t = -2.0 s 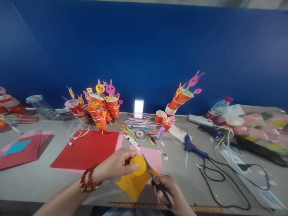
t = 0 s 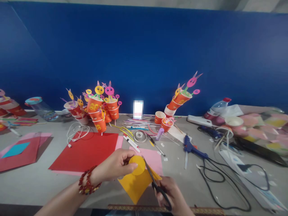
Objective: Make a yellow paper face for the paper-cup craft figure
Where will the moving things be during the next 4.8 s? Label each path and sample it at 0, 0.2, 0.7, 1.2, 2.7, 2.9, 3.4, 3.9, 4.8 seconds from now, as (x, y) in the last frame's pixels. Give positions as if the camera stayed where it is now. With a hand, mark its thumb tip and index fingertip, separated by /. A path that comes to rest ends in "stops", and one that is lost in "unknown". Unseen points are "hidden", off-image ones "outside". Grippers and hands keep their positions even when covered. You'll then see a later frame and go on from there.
black-handled scissors: (155, 184) (155, 184) (155, 183) (159, 168) (174, 170) (161, 164) (160, 161) (165, 159) (159, 159)
yellow paper sheet: (135, 185) (136, 185) (136, 184) (129, 189) (88, 147) (100, 160) stops
yellow paper circle: (137, 165) (137, 165) (137, 165) (139, 164) (159, 173) (149, 170) (149, 164) (154, 162) (145, 166)
left hand: (136, 165)/(132, 168) (136, 165)/(132, 168) (135, 165)/(130, 167) (140, 163)/(135, 168) (75, 177)/(83, 163) (98, 183)/(99, 168) (155, 214)/(152, 177) (151, 214)/(150, 177) outside/(169, 207)
right hand: (156, 196)/(161, 199) (158, 196)/(161, 199) (156, 193)/(161, 195) (149, 176)/(151, 170) (163, 174)/(166, 171) (155, 172)/(158, 168) (155, 166)/(157, 163) (159, 163)/(161, 160) (150, 166)/(152, 162)

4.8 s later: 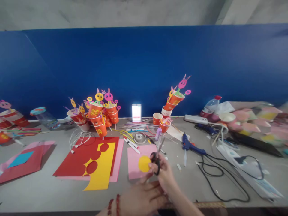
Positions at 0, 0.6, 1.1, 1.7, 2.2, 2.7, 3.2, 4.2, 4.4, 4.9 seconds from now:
black-handled scissors: (157, 156) (174, 164) (155, 158) (152, 155) (158, 162) (158, 157) (156, 156) (158, 160) stops
yellow paper circle: (144, 164) (158, 169) (145, 165) (136, 160) (137, 161) (137, 161) (136, 161) (136, 163) stops
white marker with blue tip: (137, 131) (137, 131) (137, 131) (137, 131) (137, 131) (137, 131) (137, 131) (137, 131) (135, 130) (131, 125)
left hand: (159, 214)/(170, 202) outside (115, 205)/(119, 206) (137, 165)/(138, 157) (136, 165)/(139, 156) (134, 165)/(139, 158) (135, 166)/(139, 158) (136, 169)/(140, 159) (135, 167)/(139, 160) (130, 157)/(132, 146)
right hand: (149, 163)/(152, 160) (163, 170)/(166, 165) (150, 165)/(152, 162) (145, 158)/(147, 159) (162, 164)/(163, 163) (162, 160)/(162, 159) (155, 152)/(154, 152) (137, 135)/(138, 136) (135, 130)/(136, 127) (131, 128)/(131, 125)

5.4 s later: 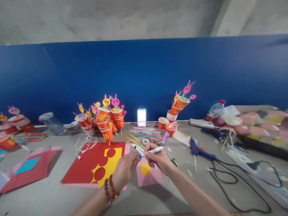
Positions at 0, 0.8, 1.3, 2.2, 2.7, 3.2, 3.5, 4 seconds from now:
white marker with blue tip: (153, 151) (166, 162) (156, 162) (154, 164) stops
left hand: (139, 158)/(140, 160) (137, 174)/(139, 174) (138, 177)/(144, 173) (138, 179)/(144, 175) stops
right hand: (146, 150)/(147, 153) (154, 162)/(156, 165) (149, 163)/(150, 166) (148, 165)/(148, 167) (148, 167)/(147, 166) stops

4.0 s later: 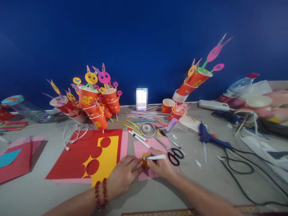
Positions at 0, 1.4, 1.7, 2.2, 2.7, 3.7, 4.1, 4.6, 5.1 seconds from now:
white marker with blue tip: (155, 158) (157, 155) (156, 155) (155, 155) (163, 152) (162, 155) stops
right hand: (150, 160)/(148, 160) (150, 157)/(151, 159) (150, 156)/(150, 158) (149, 157)/(148, 158) (153, 153)/(154, 156) (154, 156)/(154, 159) (154, 156)/(154, 158) (154, 157)/(154, 160) (154, 158)/(155, 160)

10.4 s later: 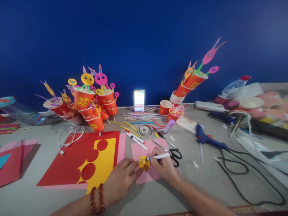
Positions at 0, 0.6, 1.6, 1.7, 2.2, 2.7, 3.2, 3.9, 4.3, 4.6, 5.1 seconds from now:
white marker with blue tip: (159, 157) (159, 157) (159, 157) (159, 157) (157, 159) stops
right hand: (152, 157)/(154, 161) (152, 158)/(154, 162) (153, 158)/(154, 162) (153, 158)/(154, 161) (149, 160)/(149, 161) stops

